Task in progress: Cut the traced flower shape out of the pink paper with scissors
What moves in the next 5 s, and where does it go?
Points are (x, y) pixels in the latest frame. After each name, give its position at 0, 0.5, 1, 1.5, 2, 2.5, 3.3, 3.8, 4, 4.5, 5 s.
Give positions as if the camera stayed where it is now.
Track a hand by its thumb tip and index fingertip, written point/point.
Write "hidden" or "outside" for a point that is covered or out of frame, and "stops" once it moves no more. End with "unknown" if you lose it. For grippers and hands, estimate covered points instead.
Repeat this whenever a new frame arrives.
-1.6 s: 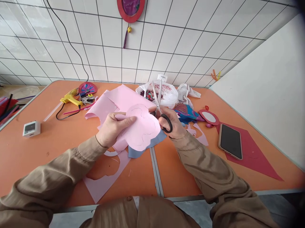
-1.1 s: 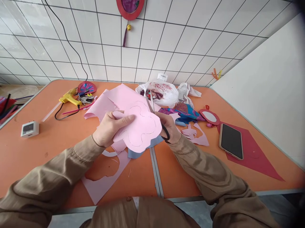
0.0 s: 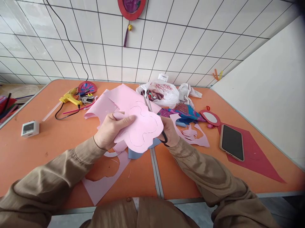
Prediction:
pink paper flower cutout: (142, 128) (142, 128) (142, 129) (141, 129) (138, 137) (137, 136) (134, 142) (132, 141) stops
black-handled scissors: (151, 111) (150, 111) (150, 110) (151, 111) (157, 118) (155, 120) (155, 124) stops
left hand: (139, 116)/(134, 125) (139, 116)/(135, 127) (140, 116)/(135, 127) (140, 116)/(132, 127) (145, 123)/(136, 131) (145, 123)/(135, 130) (140, 130)/(130, 134) (139, 129)/(135, 132) (139, 130)/(137, 132) (139, 130)/(140, 130) (138, 131)/(140, 130)
right hand: (145, 134)/(147, 129) (145, 134)/(143, 127) (145, 134)/(144, 127) (146, 133)/(149, 129) (152, 132)/(152, 128) (151, 132)/(154, 129) (157, 136)/(155, 134) (158, 138)/(154, 135) (158, 139)/(154, 136) stops

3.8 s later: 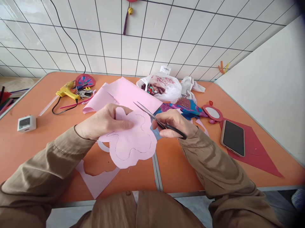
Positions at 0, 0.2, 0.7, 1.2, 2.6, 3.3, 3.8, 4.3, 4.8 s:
pink paper flower cutout: (132, 137) (132, 137) (131, 138) (131, 138) (130, 138) (140, 123) (145, 126) (146, 122) (140, 111)
black-handled scissors: (156, 120) (156, 120) (156, 121) (156, 122) (154, 121) (161, 105) (163, 105) (166, 103) (161, 105)
left hand: (139, 125)/(134, 128) (139, 126)/(137, 127) (139, 126)/(140, 126) (138, 127)/(140, 126) (139, 127)/(136, 127) (139, 116)/(132, 122) (139, 115)/(138, 123) (141, 119)/(136, 123) (137, 111)/(131, 117)
right hand: (159, 134)/(154, 130) (159, 134)/(155, 131) (159, 133)/(155, 132) (159, 133)/(156, 132) (157, 132)/(155, 132) (150, 121)/(155, 115) (156, 122)/(156, 116) (156, 115)/(157, 110) (151, 118)/(155, 115)

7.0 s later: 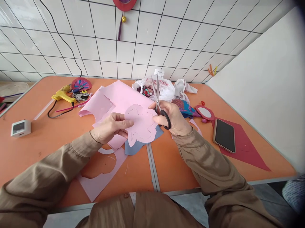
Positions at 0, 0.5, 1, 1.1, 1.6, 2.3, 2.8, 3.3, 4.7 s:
pink paper flower cutout: (141, 124) (139, 134) (137, 140) (138, 140) (136, 139) (134, 135) (135, 129) (132, 128) (130, 125)
black-handled scissors: (158, 105) (153, 109) (152, 116) (152, 115) (147, 120) (153, 108) (154, 109) (159, 111) (156, 115)
left hand: (137, 123)/(137, 126) (138, 129)/(137, 132) (139, 132)/(138, 134) (140, 133)/(138, 134) (139, 126)/(136, 133) (137, 120)/(133, 131) (137, 123)/(137, 127) (134, 122)/(131, 126) (131, 118)/(130, 122)
right hand: (152, 119)/(151, 111) (147, 122)/(147, 116) (158, 127)/(148, 126) (157, 126)/(147, 126) (145, 133)/(144, 132) (147, 118)/(148, 118) (145, 124)/(146, 115) (164, 125)/(154, 122) (163, 130)/(152, 126)

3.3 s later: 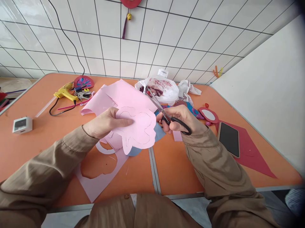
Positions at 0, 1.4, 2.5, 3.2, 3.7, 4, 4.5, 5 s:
pink paper flower cutout: (135, 129) (133, 126) (139, 124) (135, 154) (133, 162) (133, 162) (134, 155) (134, 156)
black-handled scissors: (163, 112) (160, 117) (159, 111) (154, 134) (150, 143) (149, 144) (152, 136) (152, 142)
left hand: (137, 122)/(134, 127) (134, 119)/(133, 123) (134, 111)/(136, 119) (135, 148)/(129, 152) (135, 156)/(128, 159) (136, 155)/(129, 158) (136, 148)/(131, 150) (136, 147)/(133, 149)
right hand: (169, 127)/(157, 123) (167, 132)/(155, 127) (149, 125)/(151, 115) (161, 144)/(145, 141) (156, 157)/(145, 151) (156, 156)/(146, 149) (157, 148)/(147, 145) (155, 154)/(147, 148)

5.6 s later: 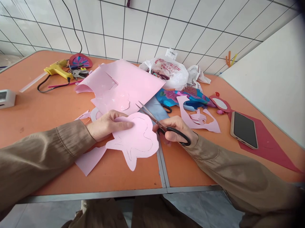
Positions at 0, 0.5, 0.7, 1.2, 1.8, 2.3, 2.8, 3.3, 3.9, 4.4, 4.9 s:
right hand: (164, 137)/(153, 135) (163, 139)/(153, 135) (162, 139)/(153, 135) (162, 140)/(152, 135) (160, 139)/(153, 135) (161, 137)/(154, 135) (162, 138)/(154, 136) (161, 139)/(153, 135) (164, 137)/(155, 136) (163, 140)/(155, 137) (163, 143)/(154, 138)

